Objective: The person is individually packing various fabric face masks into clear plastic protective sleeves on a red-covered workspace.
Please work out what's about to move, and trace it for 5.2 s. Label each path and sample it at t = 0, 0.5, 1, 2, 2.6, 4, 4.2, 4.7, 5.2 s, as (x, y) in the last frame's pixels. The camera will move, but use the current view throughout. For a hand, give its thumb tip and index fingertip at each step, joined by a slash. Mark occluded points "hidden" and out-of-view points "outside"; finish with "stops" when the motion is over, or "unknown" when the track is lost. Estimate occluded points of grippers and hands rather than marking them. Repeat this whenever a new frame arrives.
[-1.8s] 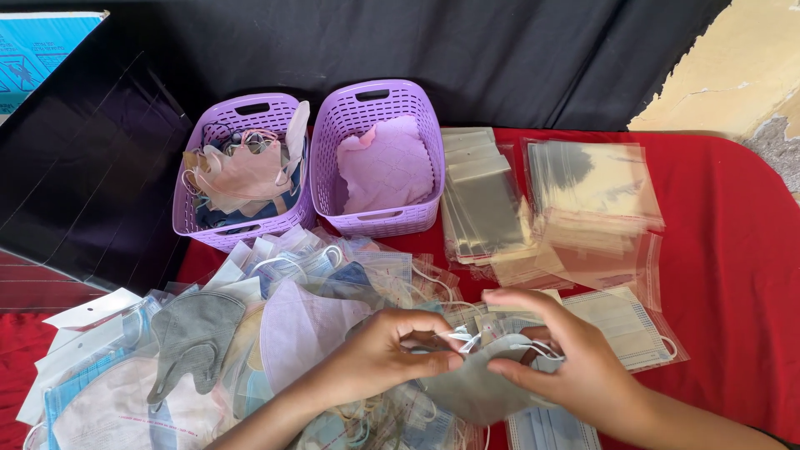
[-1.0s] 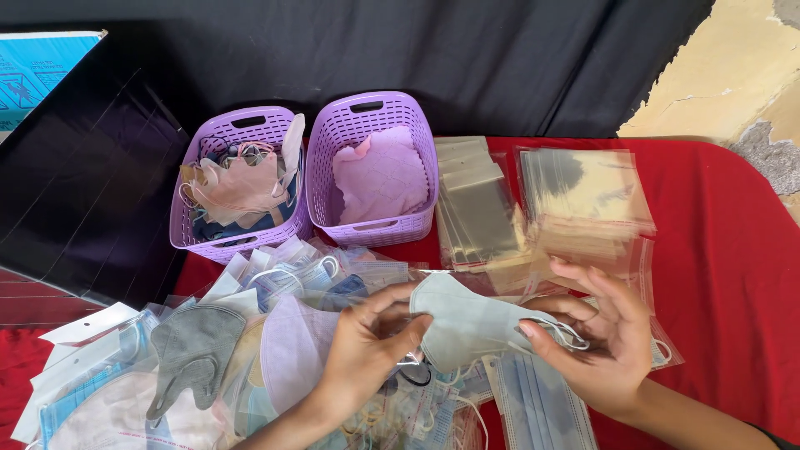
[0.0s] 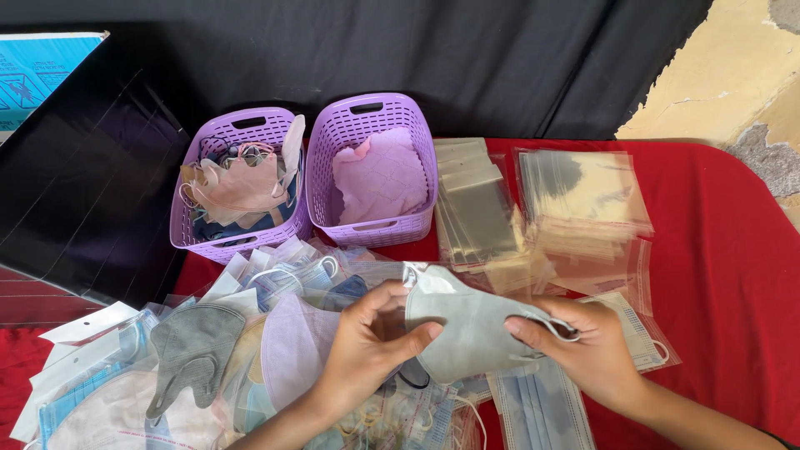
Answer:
light grey mask in clear sleeve: (469, 325) (458, 319) (433, 306) (275, 337) stops
pink fabric face mask: (239, 186) (239, 186) (239, 186) (249, 183) (242, 172) (426, 296) (437, 294) (432, 298) (428, 307)
clear plastic sleeve: (584, 191) (584, 191) (584, 191) (584, 191) (584, 191) (584, 191) (580, 190) (624, 168) (489, 258)
left hand: (435, 334)/(419, 292) (437, 322)/(432, 299) (397, 298)/(388, 290) (235, 191)/(205, 198) (214, 172)/(217, 156) (408, 314)/(410, 286) (408, 308)/(418, 291) (399, 305)/(417, 288) (370, 273)/(423, 288)
right hand: (513, 329)/(508, 322) (497, 320)/(490, 321) (521, 331)/(513, 299) (466, 354)/(455, 298) (465, 352)/(456, 300) (610, 196)/(604, 192) (597, 195)/(602, 192) (632, 165)/(633, 158) (492, 288)/(485, 287)

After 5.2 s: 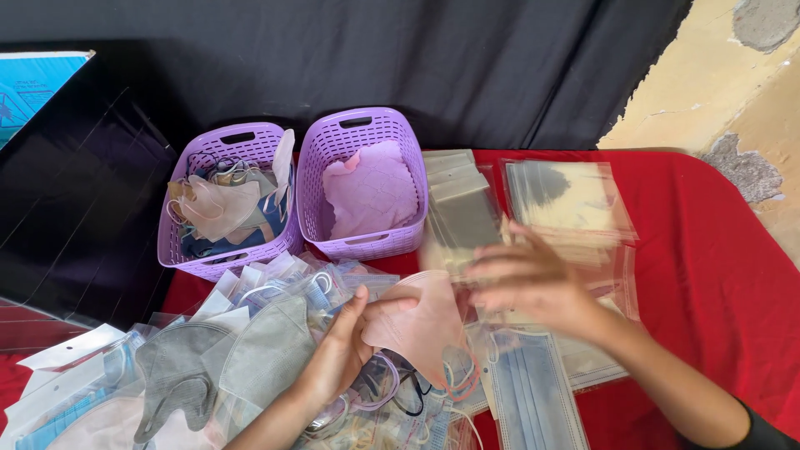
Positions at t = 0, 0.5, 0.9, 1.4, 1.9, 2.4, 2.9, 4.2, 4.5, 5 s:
pink fabric face mask: (422, 325) (433, 329) (434, 328) (441, 301) (455, 338) (469, 331) (457, 377) (518, 257) (494, 303) (479, 344)
clear plastic sleeve: (481, 275) (437, 304) (432, 306) (418, 305) (409, 328) (429, 321) (431, 361) (437, 367) (429, 368) (406, 375)
left hand: (363, 289)/(417, 303) (405, 322)/(419, 311) (405, 320)/(420, 313) (390, 313)/(404, 303) (420, 367)/(436, 357) (400, 351)/(430, 332) (362, 302)/(425, 328) (414, 371)/(420, 335) (414, 367)/(421, 330) (415, 361)/(421, 319)
right hand: (485, 301)/(478, 301) (519, 287)/(501, 267) (468, 311)/(458, 274) (477, 295)/(475, 255) (492, 289)/(452, 308) (484, 297)/(472, 297) (475, 355)/(464, 349) (559, 247)/(565, 214) (530, 282)/(527, 253) (501, 309)/(490, 290)

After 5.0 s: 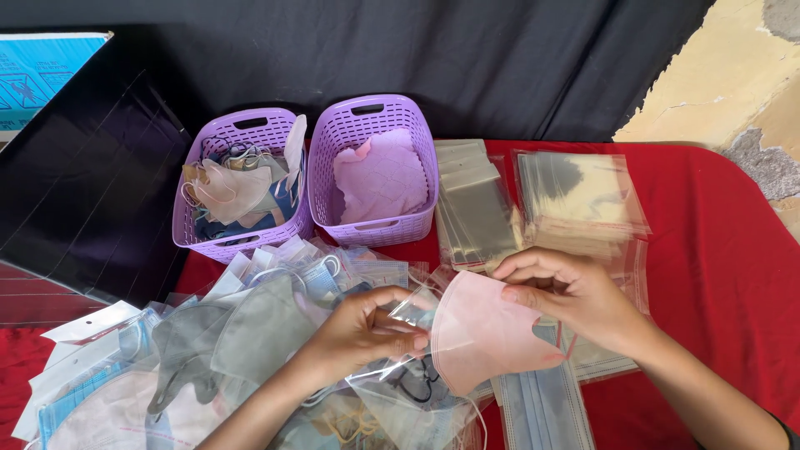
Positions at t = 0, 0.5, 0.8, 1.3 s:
pink fabric face mask: (485, 331) (469, 335) (465, 300) (455, 306)
clear plastic sleeve: (412, 356) (410, 321) (416, 282) (409, 297)
left hand: (421, 346)/(428, 305) (374, 259)/(418, 254) (344, 254)/(414, 232) (424, 308)/(421, 260)
right hand: (509, 298)/(498, 278) (487, 288)/(482, 276) (497, 267)/(497, 260) (489, 277)/(488, 270)

